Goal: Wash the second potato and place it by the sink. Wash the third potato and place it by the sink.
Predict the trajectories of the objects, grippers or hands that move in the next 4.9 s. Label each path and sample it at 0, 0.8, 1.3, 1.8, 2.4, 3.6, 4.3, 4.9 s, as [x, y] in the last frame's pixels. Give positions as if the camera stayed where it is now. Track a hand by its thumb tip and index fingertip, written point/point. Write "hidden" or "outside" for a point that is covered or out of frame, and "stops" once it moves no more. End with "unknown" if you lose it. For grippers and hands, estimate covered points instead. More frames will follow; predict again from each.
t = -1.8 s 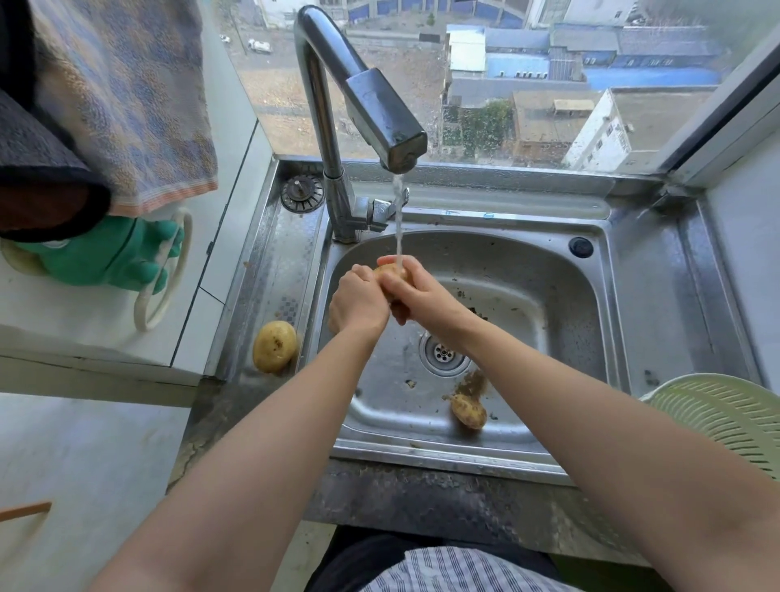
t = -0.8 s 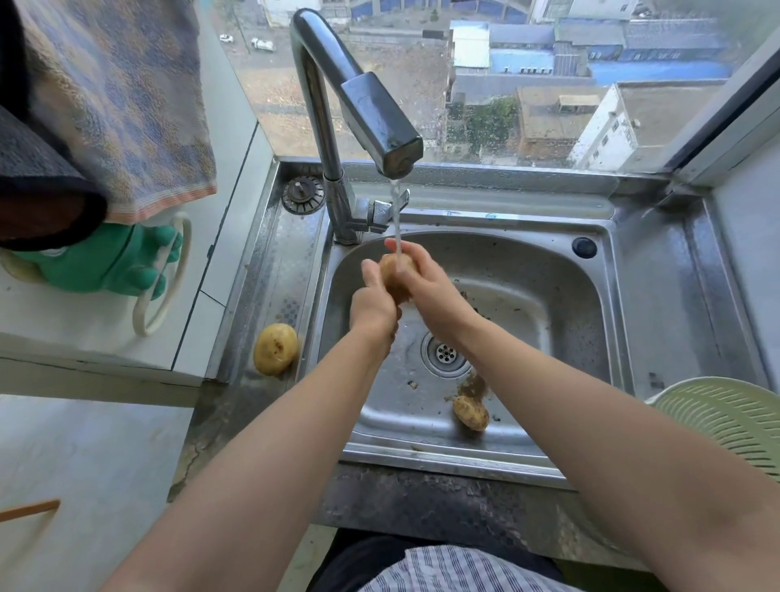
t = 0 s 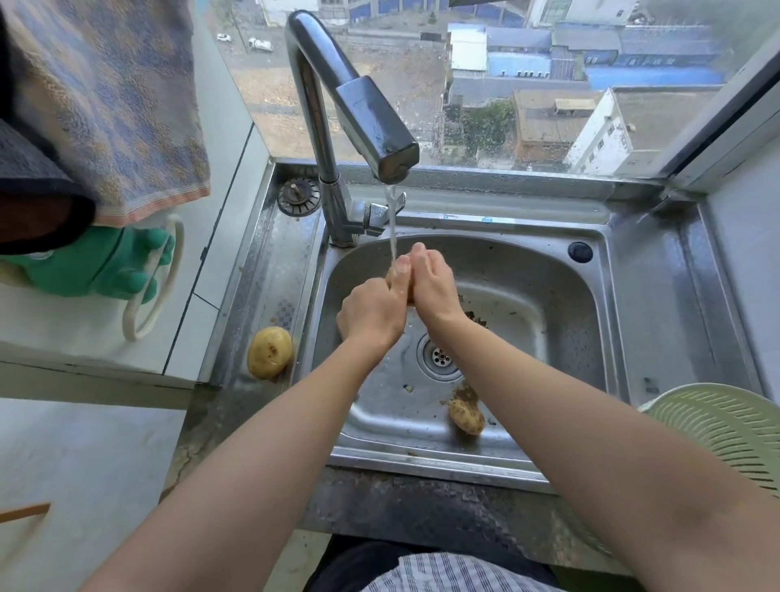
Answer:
round yellow potato: [269, 353] [269, 353] [269, 353] [269, 353] [264, 367] [256, 377] stops
mottled brown potato: [403, 286] [389, 287] [403, 293] [389, 296] [302, 314] [265, 332] stops
small oblong potato: [466, 415] [466, 415] [466, 415] [466, 415] [466, 415] [456, 400] [389, 285] [390, 287]
left hand: [398, 252]/[396, 294] [368, 246]/[390, 267] [374, 252]/[398, 262] [358, 273]/[370, 275] [284, 368]/[258, 343] [394, 335]/[408, 339] [358, 271]/[376, 299] [362, 275]/[381, 290]
right hand: [408, 239]/[396, 267] [383, 250]/[364, 294] [407, 251]/[380, 281] [385, 284]/[381, 301] [284, 313]/[312, 298] [438, 382]/[447, 392] [371, 272]/[385, 297] [393, 265]/[388, 284]

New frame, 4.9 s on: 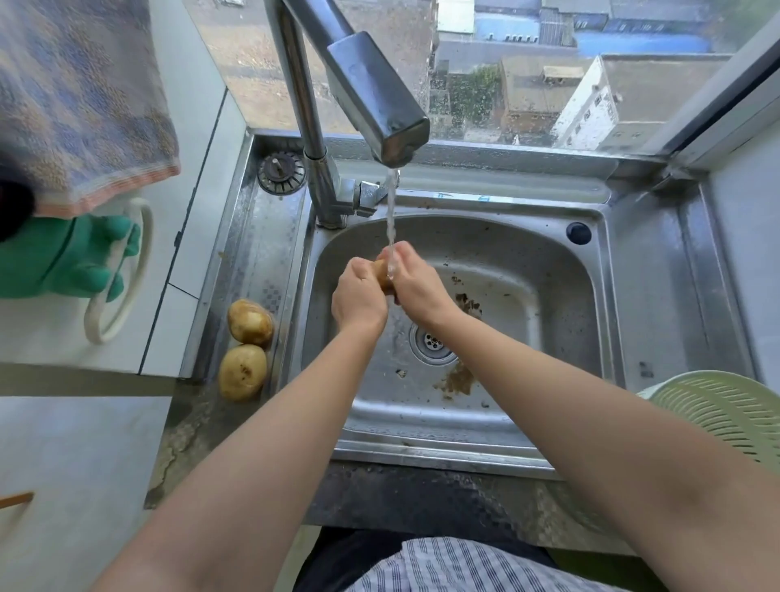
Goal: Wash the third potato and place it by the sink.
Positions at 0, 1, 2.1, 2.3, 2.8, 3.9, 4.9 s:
small oblong potato: [384, 273] [394, 279] [401, 283] [399, 273] [395, 281] [390, 275] [384, 278]
left hand: [354, 260]/[374, 276] [388, 251]/[389, 274] [395, 265]/[405, 292] [381, 248]/[384, 279] [373, 245]/[380, 275] [352, 249]/[378, 274] [347, 266]/[366, 279]
right hand: [387, 250]/[381, 270] [406, 246]/[392, 278] [407, 258]/[410, 259] [406, 245]/[406, 276] [399, 247]/[394, 286] [377, 250]/[380, 256] [387, 261]/[373, 263]

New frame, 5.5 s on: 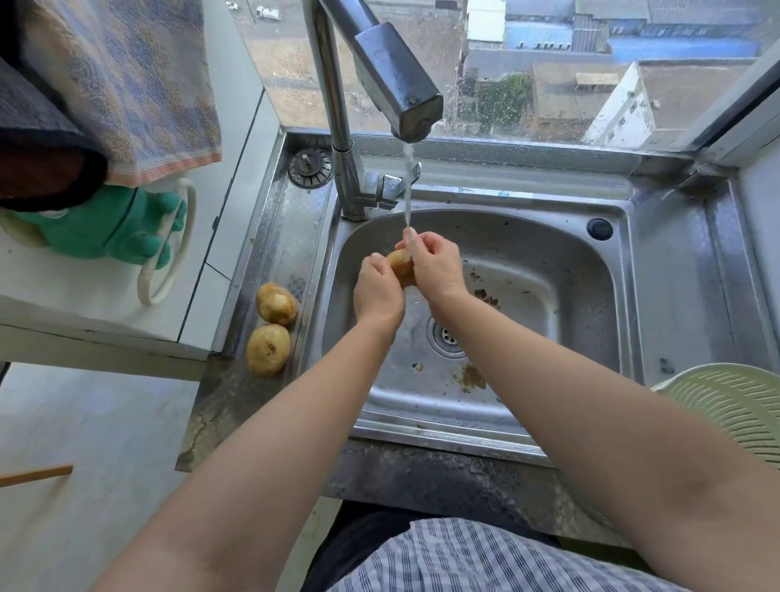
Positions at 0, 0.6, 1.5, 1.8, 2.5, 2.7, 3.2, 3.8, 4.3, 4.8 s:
small oblong potato: [402, 266] [399, 264] [395, 262] [407, 264] [395, 257] [414, 259] [413, 256] [428, 259] [422, 255] [405, 253]
left hand: [369, 253]/[390, 269] [387, 230]/[387, 258] [379, 244]/[402, 268] [387, 239]/[406, 264] [386, 264]/[393, 286] [393, 240]/[419, 278] [388, 238]/[415, 271] [403, 252]/[415, 280] [385, 240]/[399, 250] [406, 237]/[409, 249]
right hand: [405, 231]/[395, 251] [401, 241]/[385, 249] [389, 237]/[381, 239] [416, 228]/[393, 241] [375, 255]/[371, 250] [426, 219]/[403, 238] [431, 221]/[400, 242] [454, 232]/[428, 241] [445, 234]/[422, 258] [436, 226]/[411, 258]

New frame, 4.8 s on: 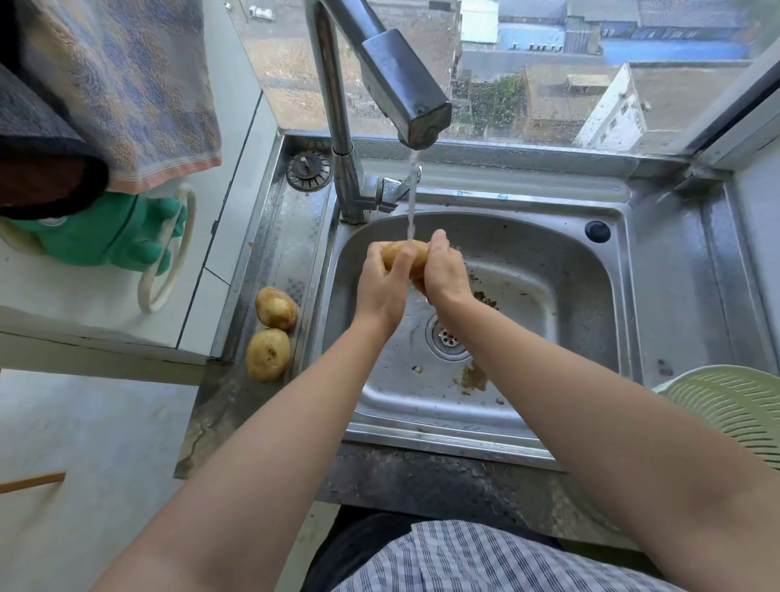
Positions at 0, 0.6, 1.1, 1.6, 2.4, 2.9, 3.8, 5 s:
small oblong potato: [406, 256] [409, 259] [402, 258] [416, 255] [384, 265] [402, 259] [412, 279] [297, 291]
left hand: [407, 241]/[410, 252] [374, 243]/[415, 273] [383, 237]/[402, 251] [384, 232]/[402, 259] [355, 226]/[394, 273] [365, 247]/[393, 266] [397, 273]/[405, 274] [316, 288]/[306, 266]
right hand: [437, 229]/[412, 262] [412, 219]/[405, 228] [397, 226]/[403, 248] [429, 233]/[409, 240] [396, 232]/[379, 253] [386, 247]/[391, 249] [399, 268]/[404, 270] [350, 279]/[341, 276]

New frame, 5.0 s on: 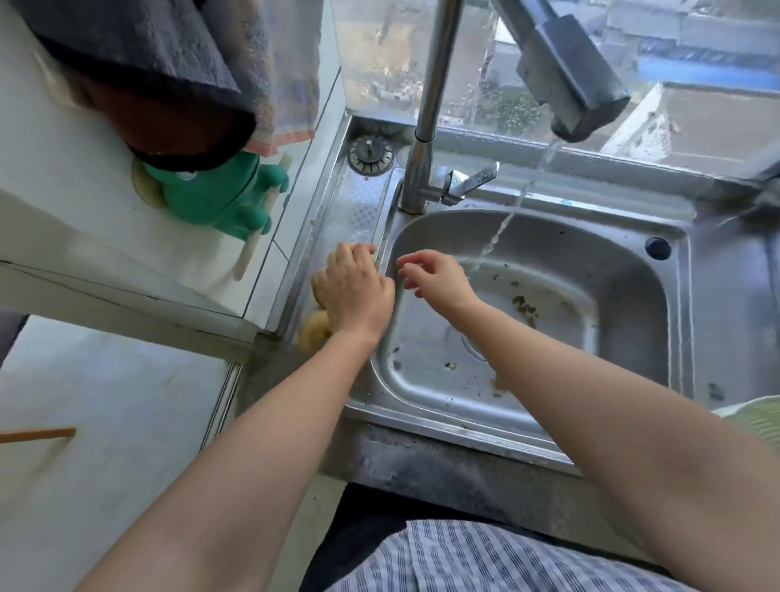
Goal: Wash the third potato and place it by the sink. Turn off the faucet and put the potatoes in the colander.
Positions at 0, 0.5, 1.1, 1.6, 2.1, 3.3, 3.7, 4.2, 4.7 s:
round yellow potato: [314, 331] [314, 331] [314, 331] [314, 331] [314, 331] hidden [438, 320] [452, 339] [620, 380]
mottled brown potato: [319, 287] [319, 287] hidden hidden hidden [381, 262] [432, 275] [474, 292] [668, 333]
small oblong potato: [353, 275] [343, 254] [343, 254] [343, 254] [359, 263] [435, 277] [489, 287] [528, 304] [777, 403]
left hand: [378, 273]/[369, 251] [438, 183]/[403, 151] [422, 157]/[420, 162] [425, 165]/[417, 160] [369, 256]/[352, 244] [401, 267]/[377, 248] [457, 286]/[436, 267] [494, 307]/[474, 282] [712, 362]/[675, 328]
right hand: [410, 269]/[399, 265] [468, 179]/[472, 190] [453, 176]/[452, 179] [451, 178]/[460, 171] [402, 265]/[393, 250] [428, 272]/[437, 260] [492, 276]/[506, 261] [535, 293]/[558, 276] outside

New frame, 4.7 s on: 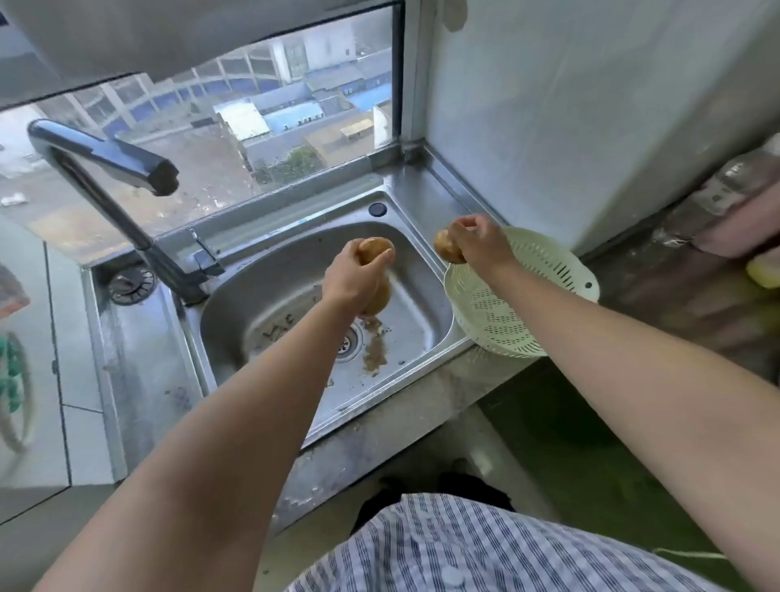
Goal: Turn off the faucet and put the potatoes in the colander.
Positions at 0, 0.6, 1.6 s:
round yellow potato: [375, 295] hidden [513, 309]
mottled brown potato: [375, 251] [516, 257] [520, 279]
small oblong potato: [450, 245] [535, 285] hidden
left hand: [394, 250]/[377, 246] [533, 263]/[508, 239] [498, 268]/[494, 272]
right hand: [446, 229]/[453, 226] [525, 286]/[524, 286] [536, 290]/[533, 274]

